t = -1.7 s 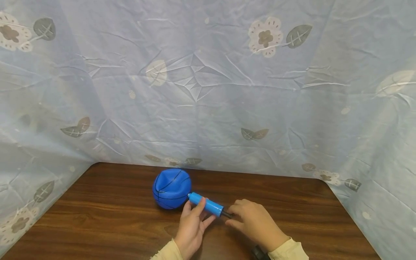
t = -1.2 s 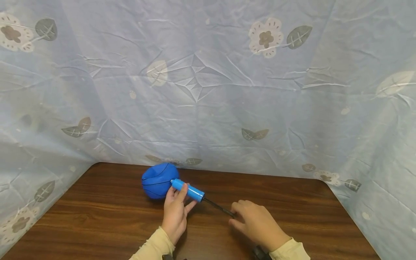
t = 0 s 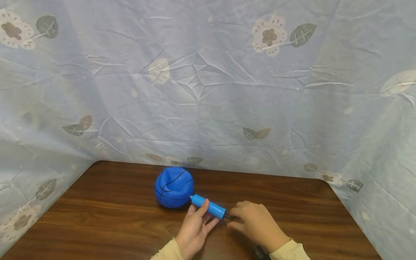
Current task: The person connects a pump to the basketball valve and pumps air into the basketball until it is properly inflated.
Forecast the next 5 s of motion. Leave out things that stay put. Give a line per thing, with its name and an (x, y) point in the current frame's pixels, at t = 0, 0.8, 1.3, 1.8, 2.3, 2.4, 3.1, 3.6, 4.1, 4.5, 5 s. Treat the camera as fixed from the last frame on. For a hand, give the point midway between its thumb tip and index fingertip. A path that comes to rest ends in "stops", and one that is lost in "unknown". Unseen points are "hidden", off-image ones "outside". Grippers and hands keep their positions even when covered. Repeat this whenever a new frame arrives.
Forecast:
small blue basketball: (174, 187) (164, 183) (158, 180) (160, 179) (174, 186) (174, 186) (163, 182) (162, 180) (173, 188) (174, 188) (166, 183)
blue hand pump with black plunger: (213, 208) (198, 196) (191, 190) (193, 190) (211, 206) (212, 206) (195, 192) (197, 194) (212, 206) (212, 205) (199, 194)
left hand: (203, 196) (189, 184) (183, 180) (186, 182) (204, 195) (205, 195) (187, 181) (190, 184) (205, 195) (205, 193) (191, 183)
right hand: (228, 222) (231, 217) (234, 207) (234, 210) (226, 217) (226, 218) (232, 215) (236, 218) (230, 220) (228, 219) (232, 215)

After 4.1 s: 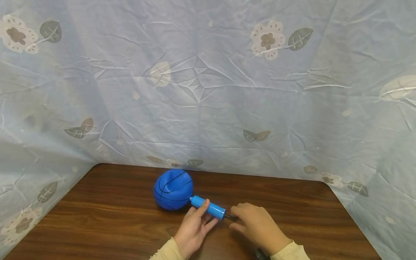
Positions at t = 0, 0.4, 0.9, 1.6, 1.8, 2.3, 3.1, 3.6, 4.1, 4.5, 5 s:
small blue basketball: (174, 190) (174, 190) (166, 185) (164, 185) (168, 187) (175, 191) (161, 184) (164, 186) (173, 190) (174, 190) (164, 187)
blue hand pump with black plunger: (213, 209) (212, 207) (200, 196) (199, 197) (205, 203) (214, 211) (195, 194) (201, 200) (212, 209) (212, 207) (198, 196)
left hand: (206, 198) (206, 196) (192, 185) (193, 187) (199, 193) (208, 200) (187, 184) (194, 190) (205, 198) (205, 196) (190, 187)
right hand: (230, 223) (229, 222) (233, 218) (237, 219) (234, 222) (229, 222) (236, 217) (239, 219) (230, 221) (229, 219) (238, 214)

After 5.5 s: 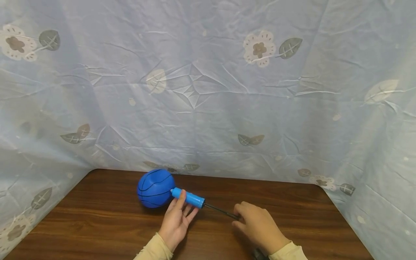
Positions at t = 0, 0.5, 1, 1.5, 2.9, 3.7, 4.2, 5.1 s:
small blue basketball: (156, 188) (164, 192) (171, 194) (164, 188) (169, 194) (166, 191) (159, 188) (167, 191)
blue hand pump with black plunger: (192, 199) (202, 208) (208, 212) (195, 200) (208, 211) (201, 204) (192, 198) (204, 209)
left hand: (183, 189) (195, 198) (201, 200) (188, 190) (201, 201) (193, 193) (184, 188) (196, 198)
right hand: (233, 221) (227, 225) (224, 226) (228, 222) (226, 226) (229, 222) (233, 220) (226, 228)

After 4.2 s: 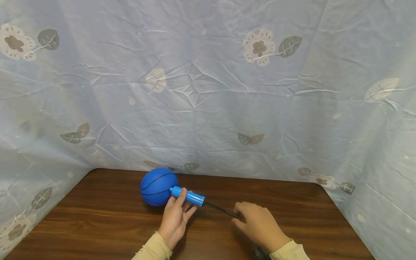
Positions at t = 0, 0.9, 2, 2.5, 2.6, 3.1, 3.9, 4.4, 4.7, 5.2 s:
small blue basketball: (159, 187) (167, 190) (162, 187) (156, 184) (154, 184) (161, 188) (170, 191) (159, 189) (156, 188) (156, 188)
blue hand pump with black plunger: (192, 197) (204, 208) (195, 200) (188, 196) (188, 196) (198, 204) (206, 208) (194, 199) (191, 197) (193, 200)
left hand: (184, 187) (197, 197) (186, 189) (179, 186) (179, 186) (190, 193) (197, 196) (184, 188) (181, 187) (186, 191)
right hand: (233, 219) (226, 227) (230, 222) (230, 218) (230, 214) (226, 220) (224, 221) (234, 218) stops

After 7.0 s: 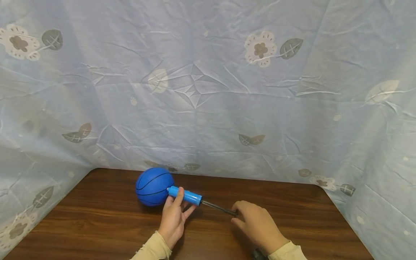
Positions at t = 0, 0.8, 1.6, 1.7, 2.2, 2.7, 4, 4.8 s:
small blue basketball: (155, 186) (162, 193) (168, 193) (167, 193) (157, 189) (153, 187) (170, 195) (159, 191)
blue hand pump with black plunger: (189, 196) (202, 206) (207, 208) (205, 208) (193, 200) (188, 199) (210, 209) (196, 200)
left hand: (180, 187) (194, 195) (198, 197) (196, 196) (184, 189) (180, 189) (203, 200) (188, 191)
right hand: (231, 217) (225, 217) (224, 222) (225, 221) (231, 218) (231, 218) (224, 221) (230, 216)

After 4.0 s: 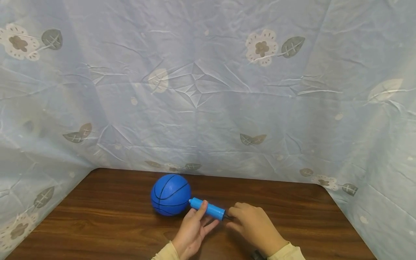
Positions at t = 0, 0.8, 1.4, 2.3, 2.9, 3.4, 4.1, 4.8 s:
small blue basketball: (171, 195) (159, 191) (154, 189) (168, 196) (169, 194) (159, 190) (153, 190) (163, 194)
blue hand pump with black plunger: (211, 209) (197, 200) (191, 200) (209, 210) (209, 208) (195, 200) (191, 197) (203, 206)
left hand: (205, 200) (188, 191) (184, 190) (203, 200) (200, 197) (185, 189) (182, 188) (194, 195)
right hand: (226, 221) (231, 216) (235, 217) (228, 221) (227, 221) (234, 218) (234, 215) (229, 220)

